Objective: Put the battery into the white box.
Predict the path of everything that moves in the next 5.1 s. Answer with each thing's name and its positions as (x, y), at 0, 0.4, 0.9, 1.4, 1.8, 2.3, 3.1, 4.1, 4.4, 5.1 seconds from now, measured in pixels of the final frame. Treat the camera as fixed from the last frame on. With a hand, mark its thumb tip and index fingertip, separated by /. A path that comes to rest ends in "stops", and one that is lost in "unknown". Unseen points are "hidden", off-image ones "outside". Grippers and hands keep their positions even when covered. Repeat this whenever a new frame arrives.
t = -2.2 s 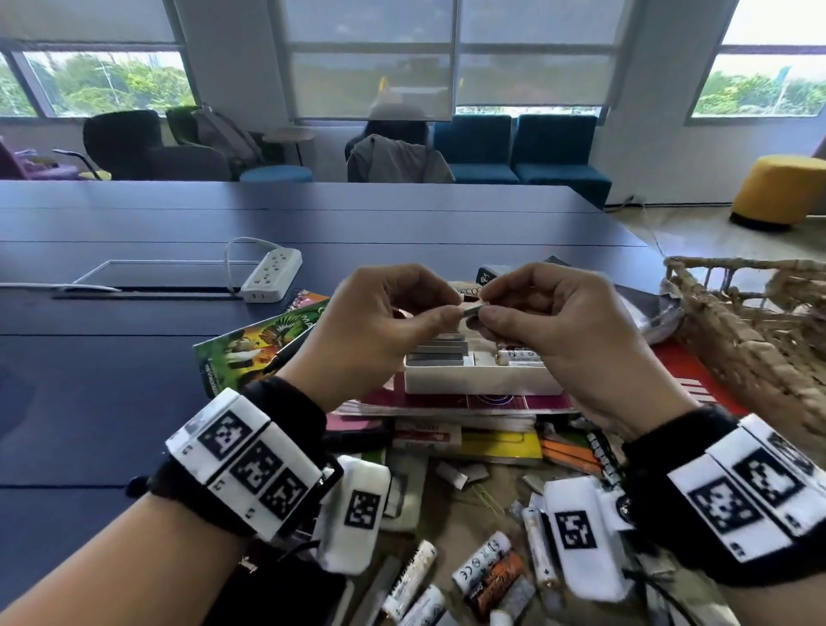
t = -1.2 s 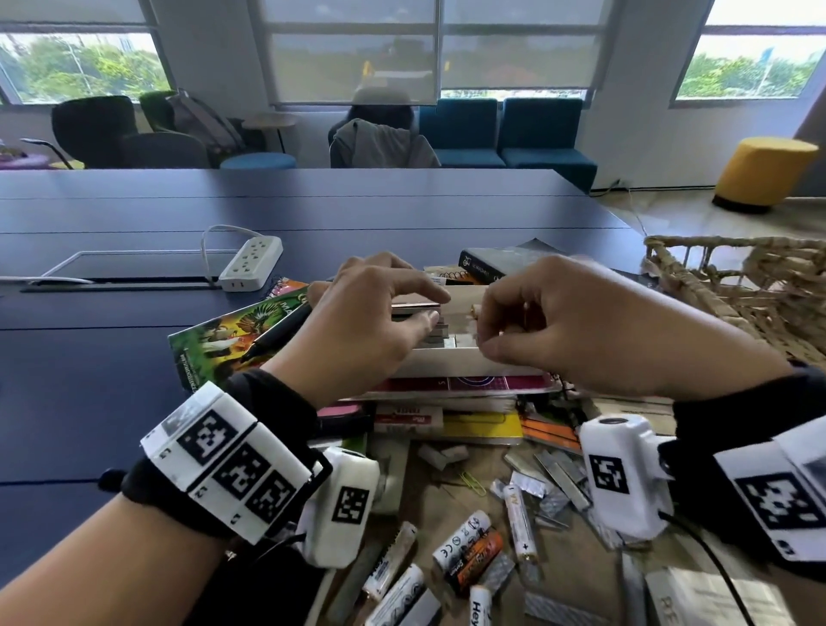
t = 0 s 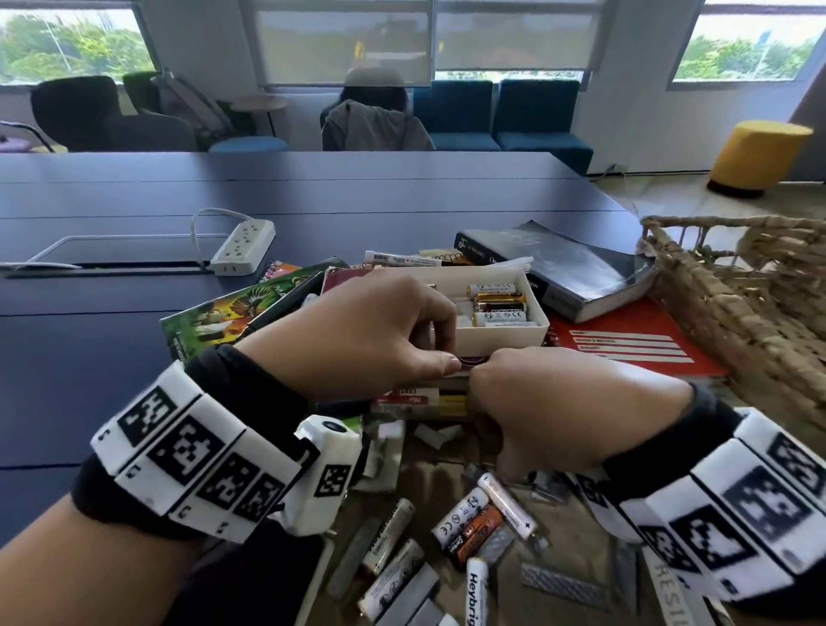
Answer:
silver staple strip: hidden hidden hidden (471, 365) (494, 321) (436, 286) (421, 285) hidden hidden hidden
short staple strip piece: hidden hidden hidden hidden hidden (402, 238) (423, 250) hidden hidden hidden
left hand: (463, 362)/(444, 367) (426, 449)/(437, 422) (414, 434)/(416, 412) (433, 430)/(433, 412) (479, 329)/(467, 332) (398, 245)/(398, 252) (420, 257)/(416, 264) (444, 285)/(438, 280) (445, 292)/(440, 290) (449, 298)/(445, 300)
right hand: (484, 452)/(488, 417) (472, 419)/(482, 402) (473, 410)/(494, 386) (469, 376)/(458, 364) (477, 292)/(463, 281) (460, 291)/(462, 278) (460, 298)/(446, 294) (470, 295)/(464, 289) (454, 327)/(482, 336) (467, 436)/(473, 442)

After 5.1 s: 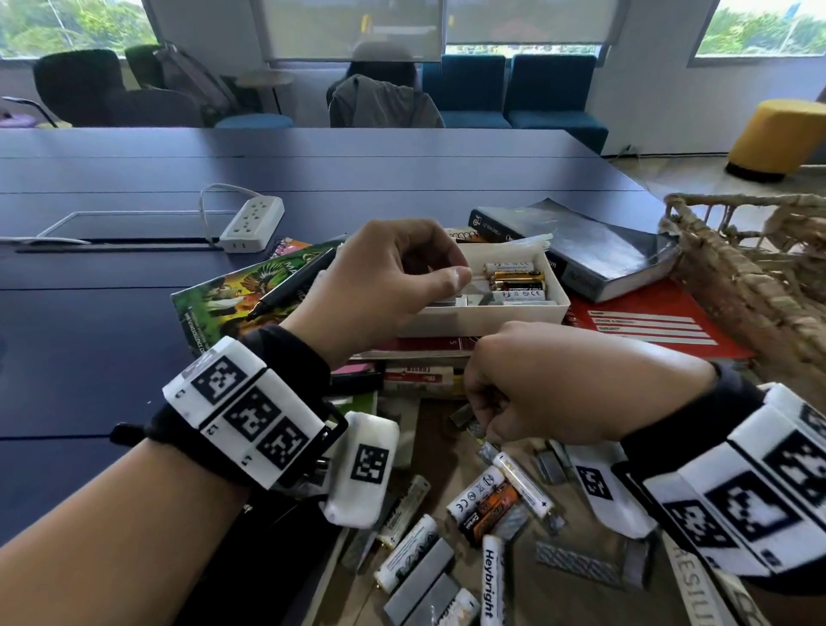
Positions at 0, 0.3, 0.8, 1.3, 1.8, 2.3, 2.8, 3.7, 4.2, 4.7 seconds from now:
left hand: (467, 275)/(462, 277) (476, 285)/(470, 294) (484, 415)/(482, 397) (494, 413)/(513, 390) (492, 426)/(501, 407) (504, 297)/(508, 288) (456, 250)/(462, 237) (469, 257)/(467, 251) (469, 261)/(467, 253) (477, 270)/(476, 260)
right hand: (482, 416)/(489, 422) (485, 401)/(509, 399) (495, 284)/(504, 289) (492, 298)/(500, 298) (497, 291)/(505, 297) (505, 281)/(505, 274) (490, 274)/(486, 256) (490, 278)/(499, 262) (489, 267)/(491, 256) (524, 282)/(493, 290)

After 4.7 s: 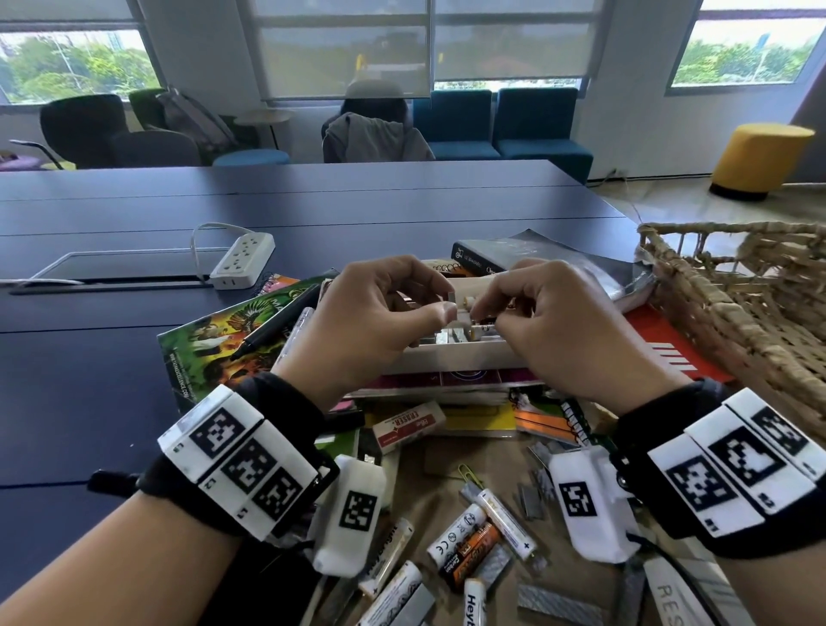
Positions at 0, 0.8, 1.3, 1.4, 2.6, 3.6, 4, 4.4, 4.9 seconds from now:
left hand: (453, 306)/(452, 296) (449, 307)/(451, 304) (452, 309)/(454, 305) (454, 309)/(454, 304) (460, 319)/(464, 314) (478, 355)/(463, 367) (479, 335)/(461, 359) (490, 332)/(466, 361) (478, 339)/(465, 360)
right hand: (501, 316)/(471, 324) (496, 312)/(474, 337) (512, 315)/(489, 330) (500, 324)/(484, 340) (514, 443)/(537, 435) (468, 300)/(492, 322) (476, 294)/(495, 320) stops

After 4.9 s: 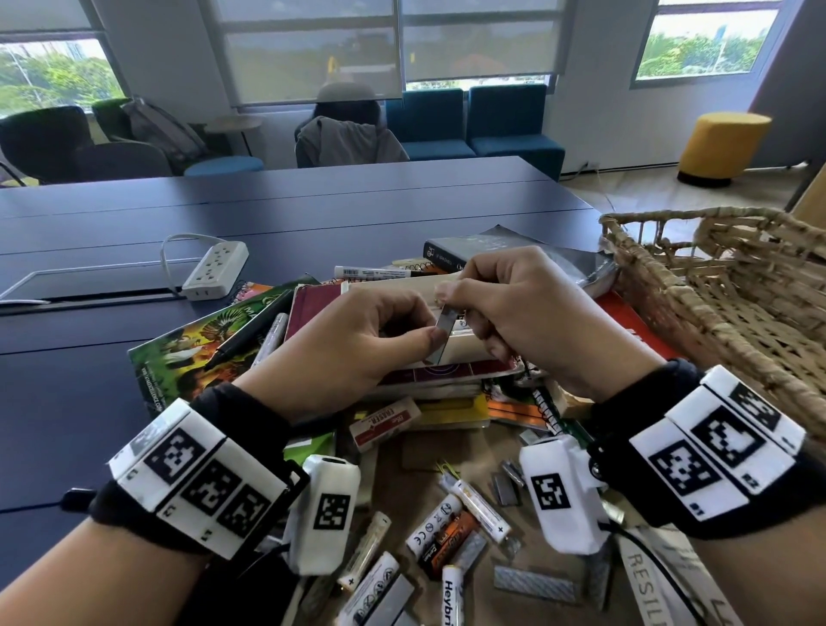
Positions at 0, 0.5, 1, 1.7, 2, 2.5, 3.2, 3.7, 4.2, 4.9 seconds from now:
grey staple strip: (441, 333) (462, 274) (445, 309) (401, 295) (386, 303) (388, 303) (376, 303) stops
left hand: (444, 334)/(433, 354) (421, 306)/(428, 302) (400, 289)/(409, 286) (385, 293)/(390, 290) (376, 311)/(382, 309) (390, 302)/(398, 301) (451, 434)/(467, 432) (458, 446)/(472, 437) (471, 444)/(490, 439) (492, 481)/(519, 472)
right hand: (440, 286)/(461, 314) (481, 241)/(485, 254) (458, 286)/(455, 281) (452, 278)/(445, 273) (458, 278)/(450, 272) (445, 301)/(442, 307) (491, 483)/(501, 443) (501, 449)/(503, 427) (512, 471)/(503, 448) (490, 356)/(499, 368)

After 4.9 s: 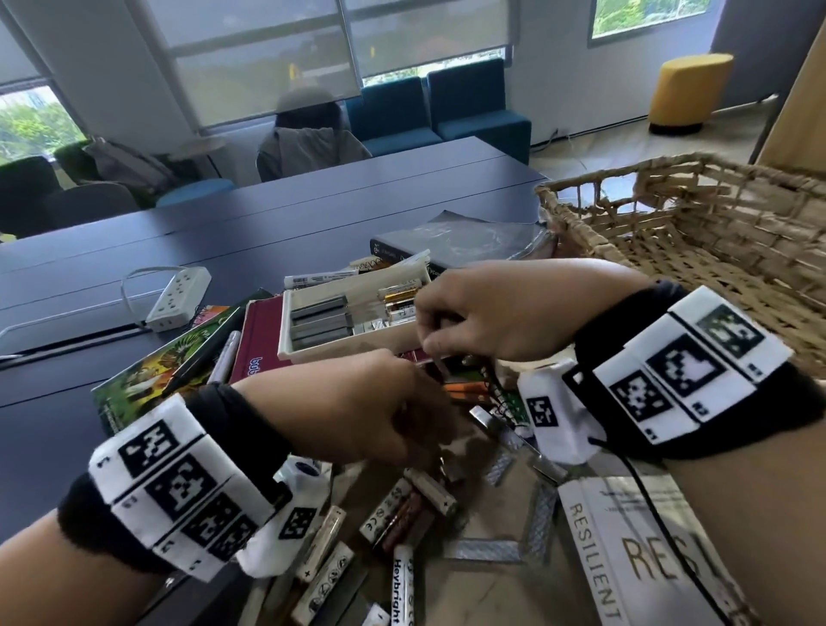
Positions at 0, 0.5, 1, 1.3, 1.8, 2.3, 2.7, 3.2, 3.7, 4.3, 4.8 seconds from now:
small staple strip piece: hidden (393, 290) (399, 284) (388, 267) hidden hidden hidden hidden hidden hidden hidden
left hand: (434, 461)/(457, 449) (459, 483)/(476, 467) (428, 429)/(421, 414) (371, 317)/(350, 312) (359, 304)/(342, 302) (367, 311)/(355, 314) (373, 317)/(365, 317) (370, 322)/(365, 322) (375, 313)/(373, 311) (466, 460)/(500, 425) (468, 466)/(518, 425)
right hand: (418, 342)/(429, 353) (393, 271)/(397, 275) (399, 265)/(400, 271) (388, 247)/(383, 238) (387, 293)/(371, 279) (415, 303)/(397, 310) (446, 411)/(462, 397) (455, 436)/(457, 402) (465, 376)/(475, 369) (462, 369)/(475, 357) (463, 364)/(474, 353)

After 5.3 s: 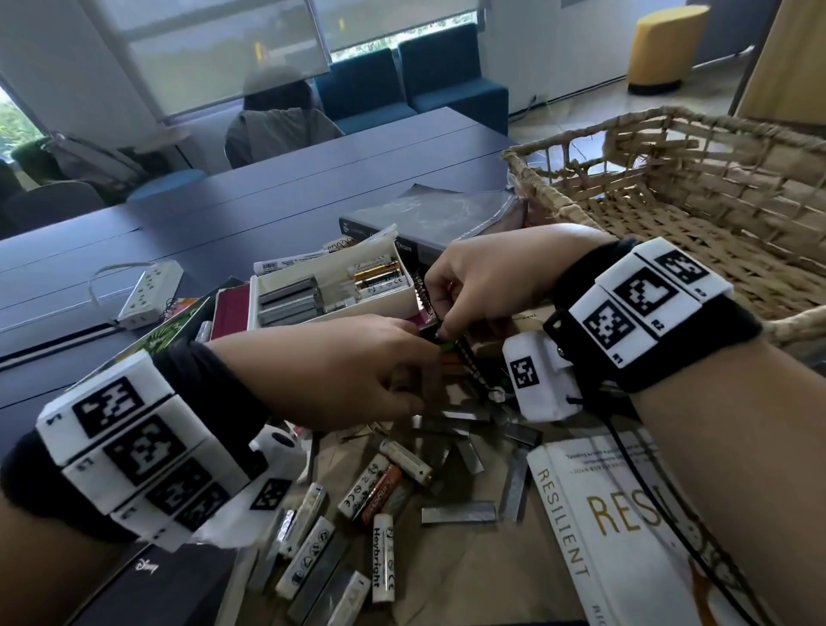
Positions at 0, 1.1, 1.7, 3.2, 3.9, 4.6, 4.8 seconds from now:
left hand: (429, 402)/(445, 394) (466, 427)/(556, 389) (448, 407)/(495, 404) (461, 407)/(518, 382) (441, 402)/(465, 409) (441, 397)/(462, 397) (432, 394)/(450, 399)
right hand: (439, 334)/(447, 322) (463, 317)/(464, 309) (468, 322)/(458, 317) (461, 312)/(457, 307) (459, 313)/(451, 311) (448, 312)/(442, 314) (449, 312)/(444, 314)

